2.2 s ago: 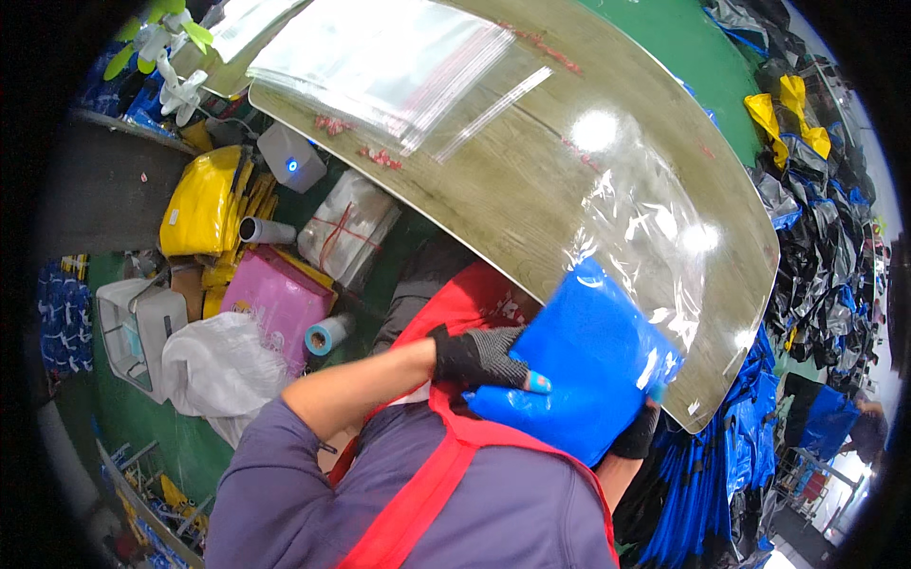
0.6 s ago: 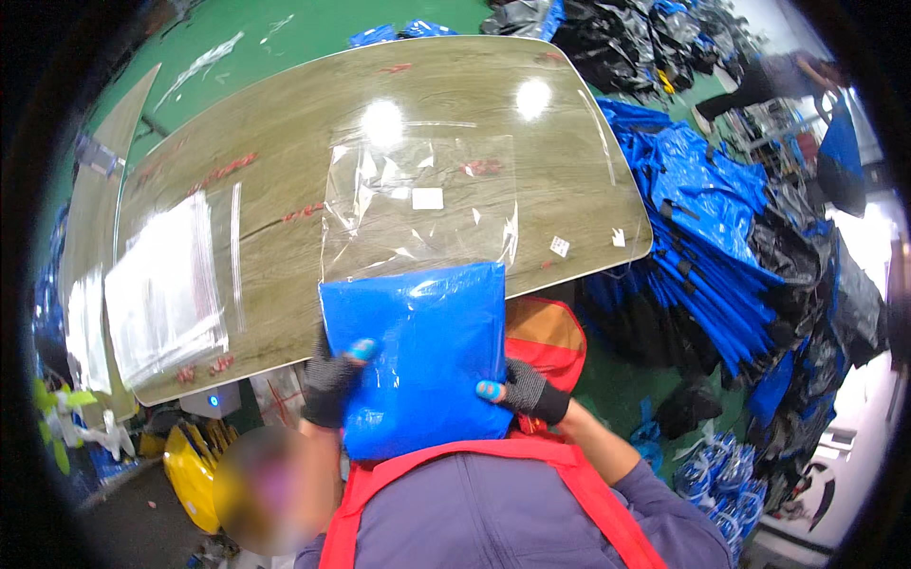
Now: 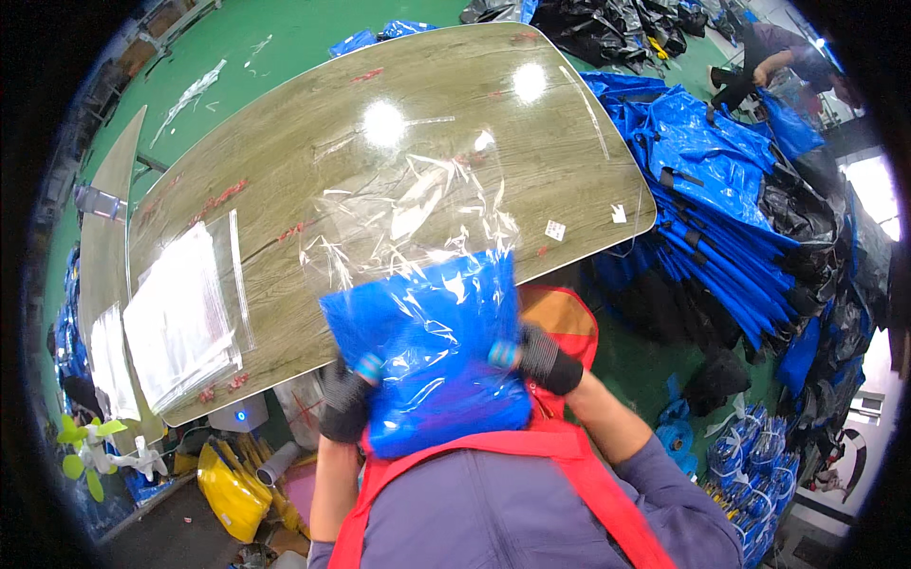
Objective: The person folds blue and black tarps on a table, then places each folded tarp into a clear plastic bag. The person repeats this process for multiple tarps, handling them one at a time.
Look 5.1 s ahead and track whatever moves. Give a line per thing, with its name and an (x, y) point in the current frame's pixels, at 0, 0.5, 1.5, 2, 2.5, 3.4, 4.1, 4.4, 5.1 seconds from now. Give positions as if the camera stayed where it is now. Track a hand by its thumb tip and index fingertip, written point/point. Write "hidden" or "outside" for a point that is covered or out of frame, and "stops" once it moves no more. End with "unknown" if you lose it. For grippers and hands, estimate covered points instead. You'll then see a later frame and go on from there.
folded blue and black tarp: (430, 351) (430, 356) (443, 352) (429, 349) (439, 356) (410, 322) (455, 351) (435, 334) (432, 339)
clear plastic bag: (413, 256) (409, 268) (428, 303) (419, 314) (432, 332) (411, 341) (461, 371) (438, 355) (433, 352)
left hand: (378, 376)/(381, 347) (372, 367)/(375, 351) (374, 355)/(382, 337) (374, 351)/(378, 328) (370, 361)/(375, 338) (321, 304)/(316, 265) (447, 376)/(429, 327) (381, 305)/(371, 283) (353, 318)/(346, 309)
right hand: (487, 348)/(469, 321) (484, 341)/(472, 329) (478, 316)/(471, 316) (479, 311)/(477, 310) (477, 323)/(473, 315) (460, 300)/(456, 218) (425, 340)/(434, 285) (453, 300)/(439, 244) (506, 276)/(499, 259)

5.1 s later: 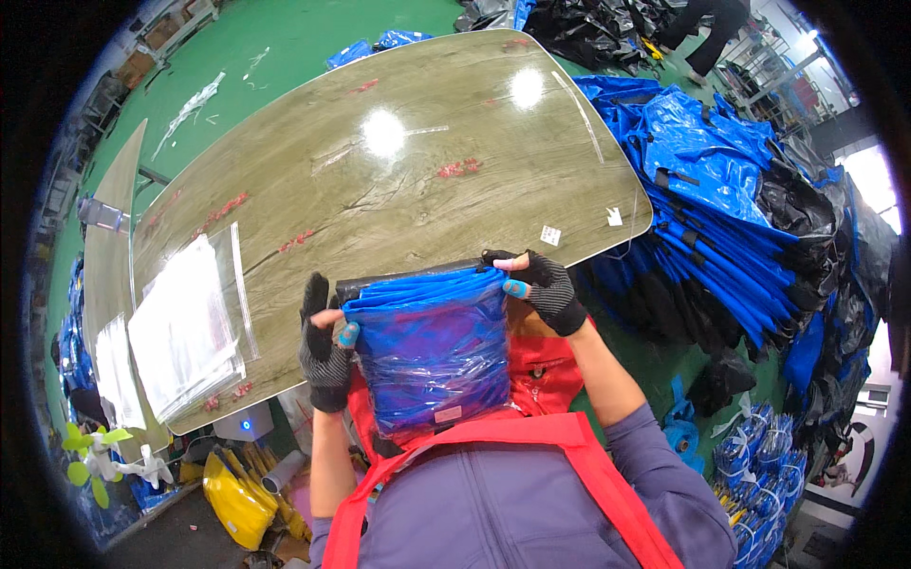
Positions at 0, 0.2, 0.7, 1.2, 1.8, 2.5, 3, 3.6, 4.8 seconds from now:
folded blue and black tarp: (430, 346) (428, 343) (431, 349) (429, 354) (443, 355) (441, 365) (434, 372) (385, 351) (399, 342)
clear plastic bag: (431, 358) (430, 352) (430, 351) (429, 354) (443, 366) (435, 378) (430, 381) (385, 354) (398, 346)
left hand: (353, 327)/(345, 318) (346, 310)/(342, 313) (335, 296)/(337, 300) (348, 320)/(355, 287) (426, 364)/(426, 273) (435, 304)/(429, 289) (430, 300)/(426, 293) (319, 322)/(305, 280) (296, 315)/(279, 285)
right hand: (502, 282)/(495, 266) (491, 276)/(491, 266) (484, 250)/(485, 253) (473, 244)/(477, 236) (466, 310)/(454, 238) (490, 300)/(450, 266) (486, 318)/(445, 284) (457, 293)/(433, 271) (463, 221)/(472, 191)

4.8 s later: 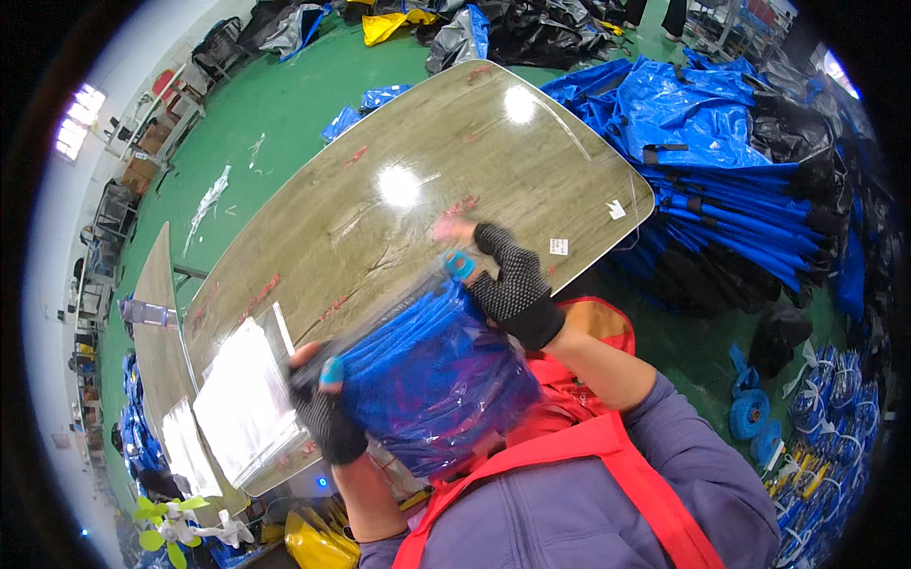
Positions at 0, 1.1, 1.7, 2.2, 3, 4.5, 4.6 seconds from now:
folded blue and black tarp: (431, 377) (455, 394) (392, 309) (331, 221) (415, 305) (374, 294) (394, 314)
clear plastic bag: (431, 380) (456, 398) (392, 309) (323, 210) (410, 291) (362, 262) (374, 277)
left hand: (339, 370)/(321, 348) (460, 367)/(421, 327) (288, 343)/(304, 316) (215, 286)/(221, 266) (340, 282)/(326, 280) (249, 323)/(255, 311) (254, 325)/(262, 314)
right hand: (460, 259)/(464, 230) (453, 345)/(440, 311) (460, 224)/(446, 222) (393, 138)/(382, 129) (434, 249)/(432, 217) (440, 181)/(437, 174) (445, 191)/(443, 185)

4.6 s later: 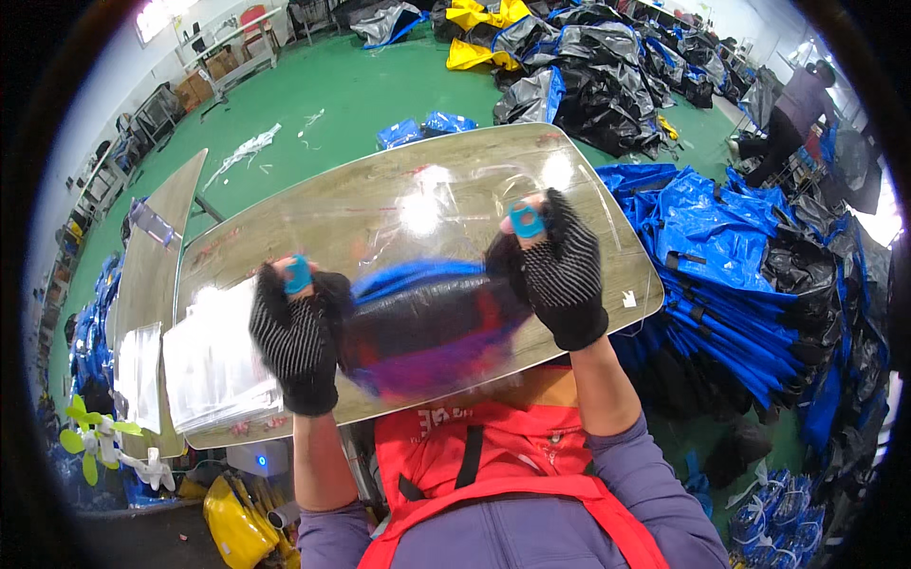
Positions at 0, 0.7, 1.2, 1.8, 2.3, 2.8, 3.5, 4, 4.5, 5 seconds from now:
folded blue and black tarp: (430, 324) (464, 406) (471, 400) (450, 407) (438, 414) (414, 419) (386, 119) stops
clear plastic bag: (424, 284) (455, 379) (461, 369) (443, 390) (438, 412) (414, 414) (386, 119) stops
blue and black tarp with straps: (733, 235) (733, 235) (733, 235) (733, 235) (733, 235) (733, 235) (762, 263) (588, 313) (472, 293) (457, 303)
thin adhesive liner strip: hidden hidden (407, 261) (398, 252) (391, 245) (391, 245) hidden hidden hidden hidden
left hand: (295, 282)/(306, 276) (344, 299)/(363, 292) (356, 300)/(373, 295) (328, 309)/(342, 308) (350, 397)/(363, 387) (374, 391)/(364, 367) (414, 236)/(445, 246) (431, 252)/(431, 238) (328, 304)/(342, 296) (277, 305)/(279, 305)
right hand: (519, 236)/(516, 230) (469, 250)/(458, 232) (423, 217)/(418, 212) (560, 164)/(555, 172) (515, 370)/(493, 360) (507, 339)/(505, 297) (677, 283)/(677, 260) (499, 454)/(488, 421) (604, 252)/(640, 252) (647, 224)/(628, 219)

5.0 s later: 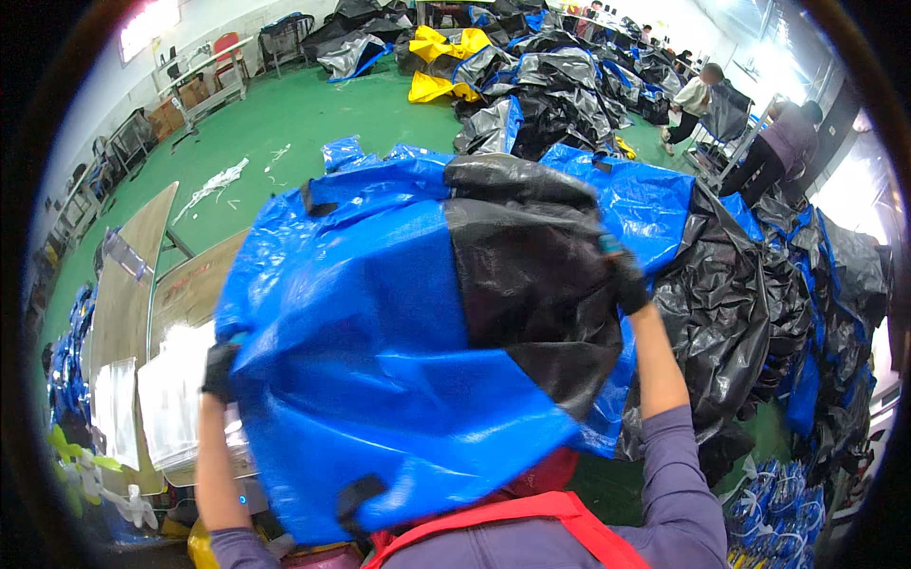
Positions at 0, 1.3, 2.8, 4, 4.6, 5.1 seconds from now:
blue and black tarp with straps: (420, 334) (360, 306) (366, 360) (395, 353) (391, 353) (370, 361)
left hand: (248, 342)/(251, 341) (499, 453)/(505, 433) (477, 473)/(481, 448) (299, 358)/(276, 321) (427, 371)/(426, 332) (276, 529)/(262, 522)
right hand: (602, 245)/(583, 242) (459, 155)/(466, 157) (400, 239)/(417, 223) (567, 278)/(567, 280) (452, 317)/(443, 270) (459, 328)/(453, 280)

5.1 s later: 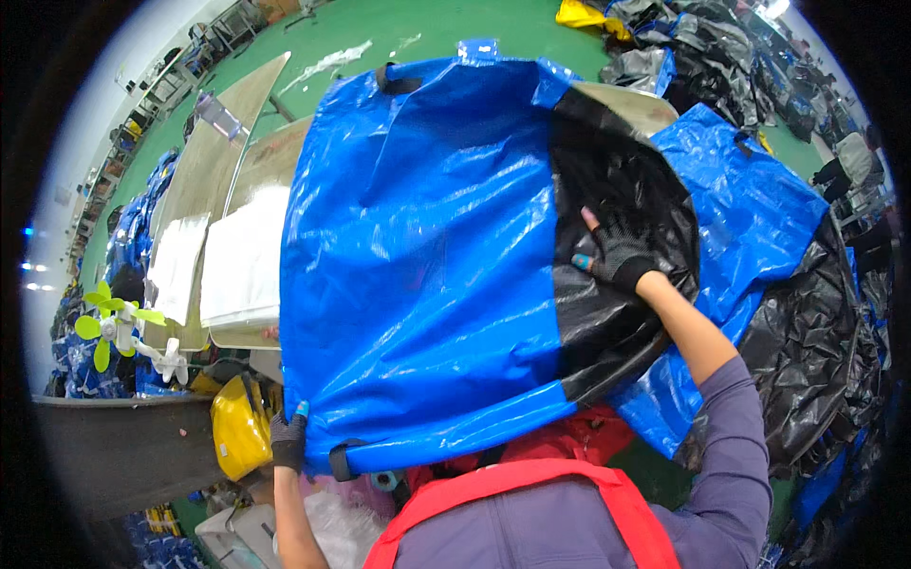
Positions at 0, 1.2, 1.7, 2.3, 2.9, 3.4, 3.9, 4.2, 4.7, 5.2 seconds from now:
blue and black tarp with straps: (477, 263) (500, 251) (498, 224) (501, 269) (501, 277) (522, 284) (519, 257) (494, 264) stops
left hand: (310, 411)/(298, 400) (359, 144)/(363, 145) (433, 175)/(416, 136) (475, 213)/(479, 185) (412, 218)/(408, 184) (556, 249)/(564, 212) (572, 315)/(600, 283) (322, 341)/(328, 309) (303, 288)/(280, 260) (369, 249)/(366, 238)
right hand: (576, 259)/(585, 206) (551, 177)/(546, 148) (569, 127)/(573, 135) (584, 191)/(566, 175) (583, 217)/(583, 171) (624, 395)/(621, 357) (600, 275)/(597, 256) (589, 270)/(595, 242) (588, 269)/(600, 233) (572, 248)/(589, 256)

